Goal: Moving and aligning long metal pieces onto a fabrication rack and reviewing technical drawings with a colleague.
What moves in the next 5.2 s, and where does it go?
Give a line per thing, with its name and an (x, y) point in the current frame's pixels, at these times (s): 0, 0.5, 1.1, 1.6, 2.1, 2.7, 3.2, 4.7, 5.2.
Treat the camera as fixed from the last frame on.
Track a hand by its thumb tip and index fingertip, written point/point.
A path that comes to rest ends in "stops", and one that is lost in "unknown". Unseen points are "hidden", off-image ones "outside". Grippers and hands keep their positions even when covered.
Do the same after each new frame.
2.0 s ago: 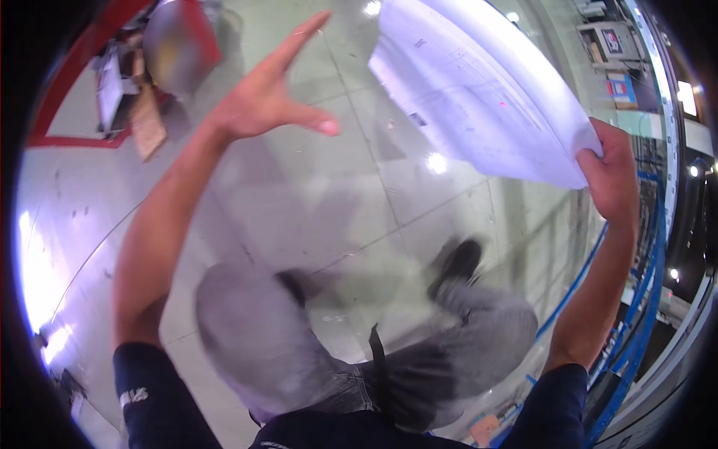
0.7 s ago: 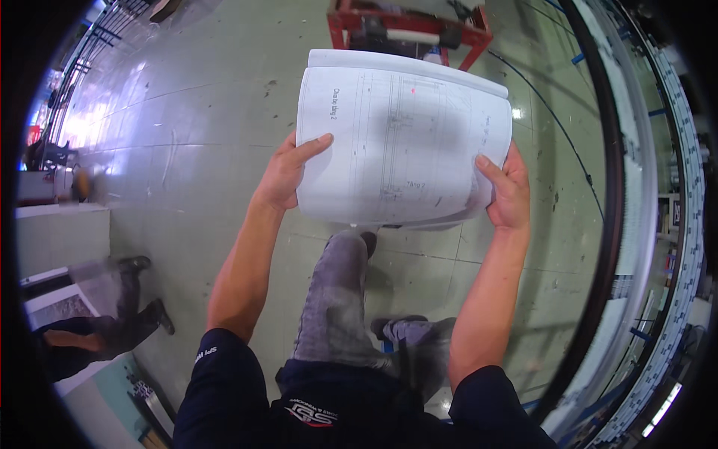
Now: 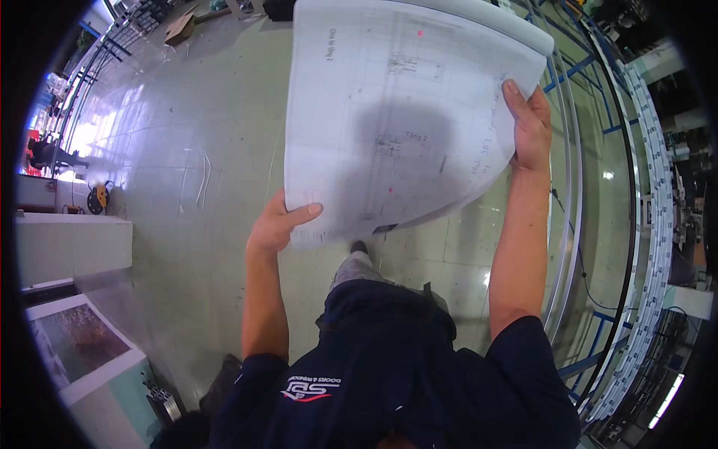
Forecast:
stapled white technical drawing sheets: (406, 118) (393, 103) (339, 47) outside outside outside outside outside outside
left hand: (308, 202)/(317, 185) (285, 169)/(303, 160) (269, 89)/(275, 88) outside outside outside outside outside outside
right hand: (511, 83)/(505, 65) (478, 87)/(479, 77) (386, 25)/(386, 25) outside outside outside outside outside outside

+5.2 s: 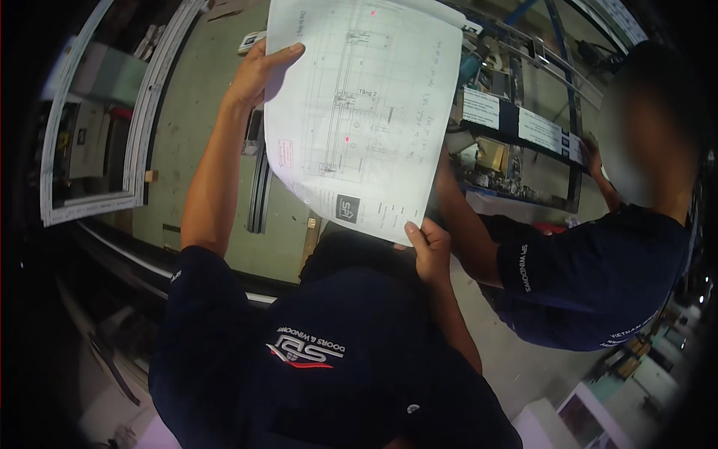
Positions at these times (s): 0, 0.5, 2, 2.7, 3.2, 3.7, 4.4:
stapled white technical drawing sheets: (361, 118) (324, 85) (331, 81) (340, 84) (334, 84) (331, 72) (328, 74)
left hand: (306, 49)/(310, 42) (280, 46)/(288, 41) (289, 64)/(294, 59) (291, 66)/(294, 63) (287, 66)/(292, 61) stops
right hand: (412, 225)/(402, 224) (393, 199)/(389, 203) (376, 327)/(377, 329) (387, 319)/(386, 322) (394, 305)/(394, 308) stops

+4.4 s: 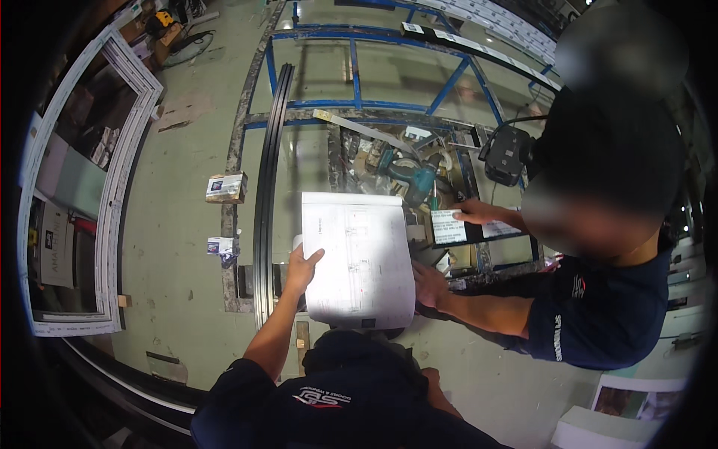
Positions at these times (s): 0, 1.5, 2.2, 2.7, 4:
stapled white technical drawing sheets: (357, 260) (356, 247) (352, 233) (354, 233) (359, 236)
left hand: (323, 252)/(321, 242) (323, 233)/(322, 223) (319, 205)/(318, 196) (325, 200)/(321, 193) (324, 226)/(323, 226)
right hand: (421, 372)/(421, 375) (422, 376)/(422, 378) (416, 393)/(418, 395) (430, 402)/(431, 404) (416, 413)/(415, 412)

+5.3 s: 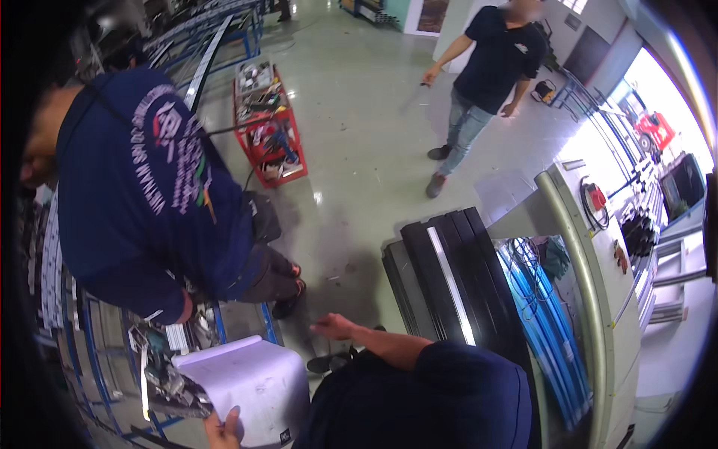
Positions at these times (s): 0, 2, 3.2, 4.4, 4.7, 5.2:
stapled white technical drawing sheets: (256, 387) (369, 334) (365, 194) (429, 56) (399, 29) (353, 33)
left hand: (226, 418)/(231, 413) (369, 349)/(347, 324) (363, 191)/(358, 182) (413, 44)/(408, 43) (382, 29)/(380, 33) (335, 42)/(333, 46)
right hand: (315, 331)/(319, 329) (406, 304)/(407, 281) (392, 221)/(385, 206) (440, 63)/(439, 65) (420, 22)/(413, 26) (359, 28)/(354, 31)

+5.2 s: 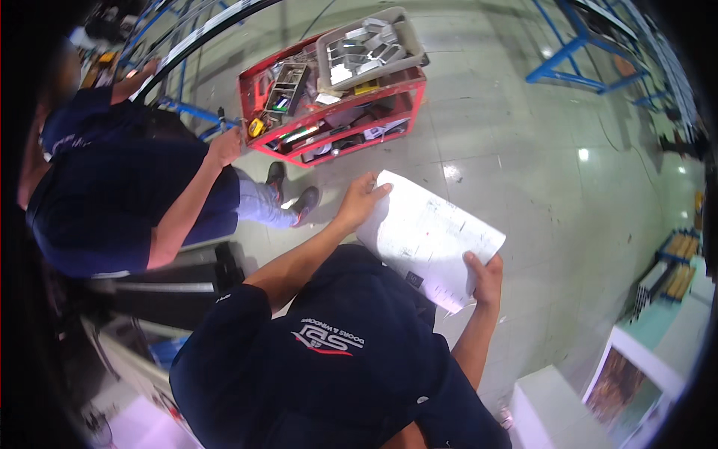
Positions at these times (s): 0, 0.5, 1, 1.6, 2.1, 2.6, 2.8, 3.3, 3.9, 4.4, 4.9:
stapled white technical drawing sheets: (432, 238) (389, 170) (363, 146) (359, 138) (356, 131) (356, 131) hidden hidden hidden hidden hidden
long black metal profile with white printed film: (202, 36) (202, 36) (202, 36) (202, 36) (202, 36) (202, 36) (202, 36) (202, 36) (480, 11) (475, 9) (464, 6)
left hand: (390, 188)/(388, 183) (318, 261)/(312, 260) (295, 287)/(297, 289) (216, 142)/(221, 144) (380, 160)/(380, 162) (471, 106)/(467, 110) (469, 103)/(467, 108) (504, 19)/(499, 21) outside outside outside
right hand: (469, 258)/(474, 242) (420, 163)/(419, 160) (376, 113)/(376, 114) (387, 142)/(397, 144) (521, 222)/(517, 230) (549, 166)/(547, 172) (569, 144)/(567, 150) (574, 59)/(573, 62) outside/(558, 2) outside (558, 3)/(561, 6)

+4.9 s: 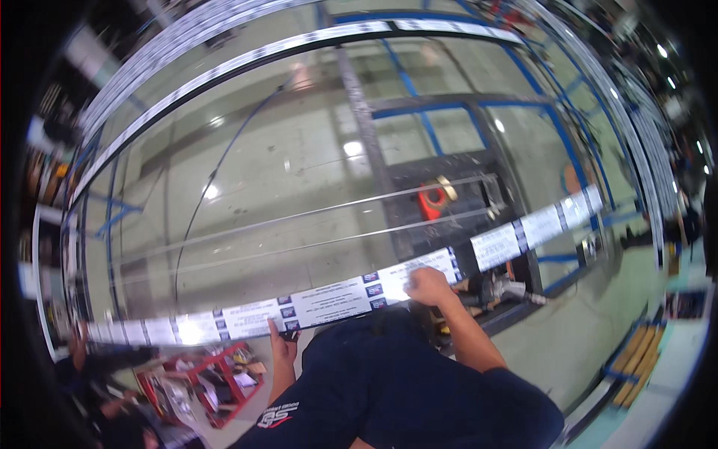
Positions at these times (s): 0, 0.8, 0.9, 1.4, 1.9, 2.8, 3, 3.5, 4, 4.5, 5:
long black metal profile with white printed film: (252, 320) (234, 322) (234, 321) (236, 323) (327, 299) stops
left hand: (267, 321)/(280, 314) (278, 311)/(292, 304) (279, 312)/(293, 306) (296, 316)/(307, 337) (326, 298)/(315, 311) (278, 284)/(274, 292) (279, 279)/(275, 292) (279, 281)/(272, 291) (286, 299)/(279, 282) (287, 286)/(279, 287) (295, 283)/(292, 289)
right hand: (407, 288)/(417, 286) (419, 283)/(428, 280) (423, 283)/(430, 279) (419, 286)/(428, 284) (409, 290)/(422, 288) (409, 253)/(418, 257) (412, 254)/(419, 257) (408, 253)/(414, 257) (413, 253)/(419, 256) (412, 256)/(419, 256) (425, 251)/(434, 250)

